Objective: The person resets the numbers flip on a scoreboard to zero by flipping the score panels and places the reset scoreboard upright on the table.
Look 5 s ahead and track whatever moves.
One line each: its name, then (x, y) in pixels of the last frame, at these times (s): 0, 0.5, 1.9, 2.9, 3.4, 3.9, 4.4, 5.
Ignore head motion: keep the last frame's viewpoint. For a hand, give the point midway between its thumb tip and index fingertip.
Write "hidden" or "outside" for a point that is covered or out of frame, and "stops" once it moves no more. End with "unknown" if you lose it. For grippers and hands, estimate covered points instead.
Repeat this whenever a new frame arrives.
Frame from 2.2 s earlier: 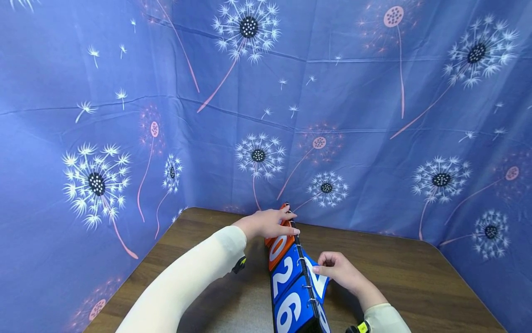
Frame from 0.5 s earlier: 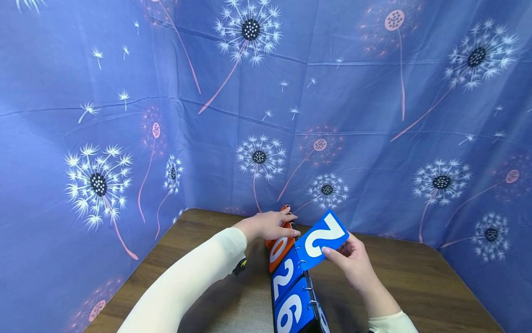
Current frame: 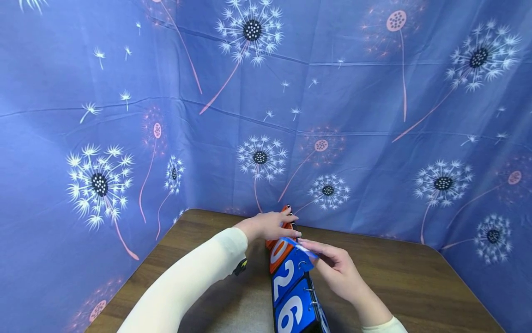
blue number card (2/1): (301, 250) (270, 270) (286, 277) stops
blue number card (1/0): hidden hidden hidden hidden (323, 271) (333, 256) (329, 247) (274, 255)
right hand: (313, 253) (290, 268) (327, 260) (316, 275) (332, 269) (350, 246) (345, 235) (289, 260)

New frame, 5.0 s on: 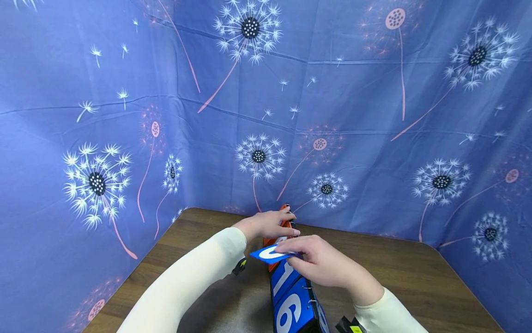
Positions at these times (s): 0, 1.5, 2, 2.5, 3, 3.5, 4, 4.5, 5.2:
blue number card (1/0): (273, 253) (285, 276) stops
blue number card (6/5): hidden hidden (321, 318) (321, 318) (321, 315) (322, 314) (333, 312) (337, 309) (342, 280)
right hand: (287, 258) (298, 267) (331, 283) (322, 308) (324, 312) (325, 313) (334, 313) (349, 304) (367, 255)

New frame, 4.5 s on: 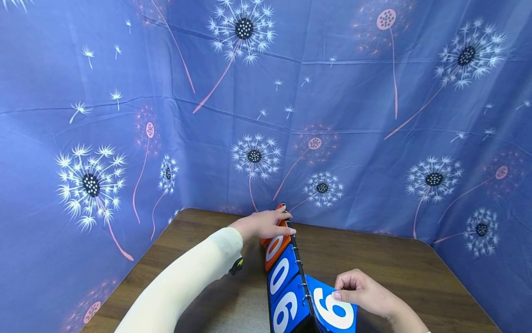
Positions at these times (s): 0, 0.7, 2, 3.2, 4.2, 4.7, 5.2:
blue number card (6/5): (333, 306) (337, 277) (278, 319) (287, 309) stops
blue number card (5/4): hidden hidden hidden (319, 318) (317, 299) (331, 300) (347, 297)
right hand: (345, 301) (362, 252) (282, 330) (326, 309) (321, 306) (337, 305) (362, 284)

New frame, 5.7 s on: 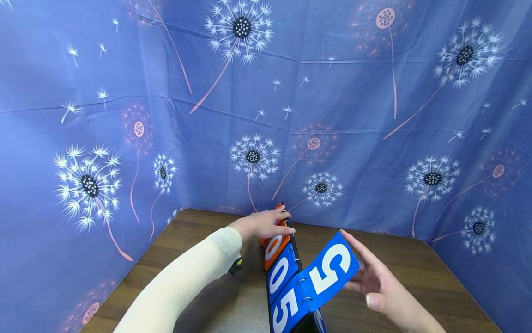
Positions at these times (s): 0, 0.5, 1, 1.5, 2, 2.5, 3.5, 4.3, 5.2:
blue number card (5/4): (329, 271) (305, 267) (269, 304) (281, 313) (286, 312) stops
blue number card (4/3): hidden hidden hidden hidden hidden (317, 312) (321, 304) (338, 304) (329, 272)
right hand: (357, 259) (313, 271) (291, 300) (286, 316) (290, 321) (314, 297) (319, 307) (351, 301) (332, 275)

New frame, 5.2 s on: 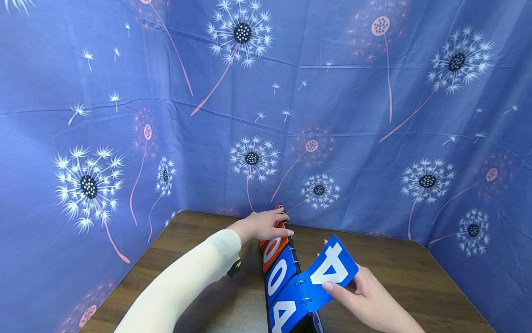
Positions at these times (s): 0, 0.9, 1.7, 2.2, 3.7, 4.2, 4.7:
blue number card (4/3): (328, 272) (280, 314) (286, 312) stops
blue number card (3/2): hidden hidden (315, 313) (315, 314) (341, 282) (320, 267) (270, 310)
right hand: (331, 275) (291, 312) (313, 293) (316, 309) (357, 258) (318, 273) (295, 297)

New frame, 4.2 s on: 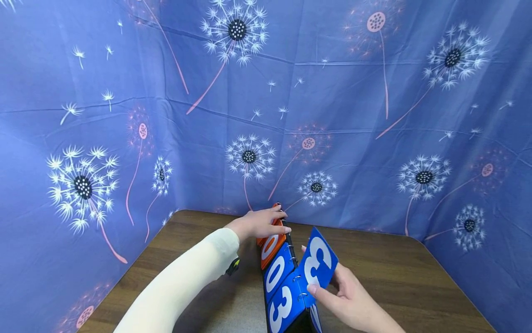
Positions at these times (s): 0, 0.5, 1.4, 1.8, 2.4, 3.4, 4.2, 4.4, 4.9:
blue number card (3/2): (317, 265) (268, 308) (283, 310) stops
blue number card (2/1): hidden hidden (314, 311) (314, 311) (315, 306) (335, 301) (326, 269) (316, 266) (268, 296)
right hand: (315, 270) (292, 294) (303, 312) (316, 299) (313, 305) (338, 293) (338, 260) (321, 272) (294, 294)

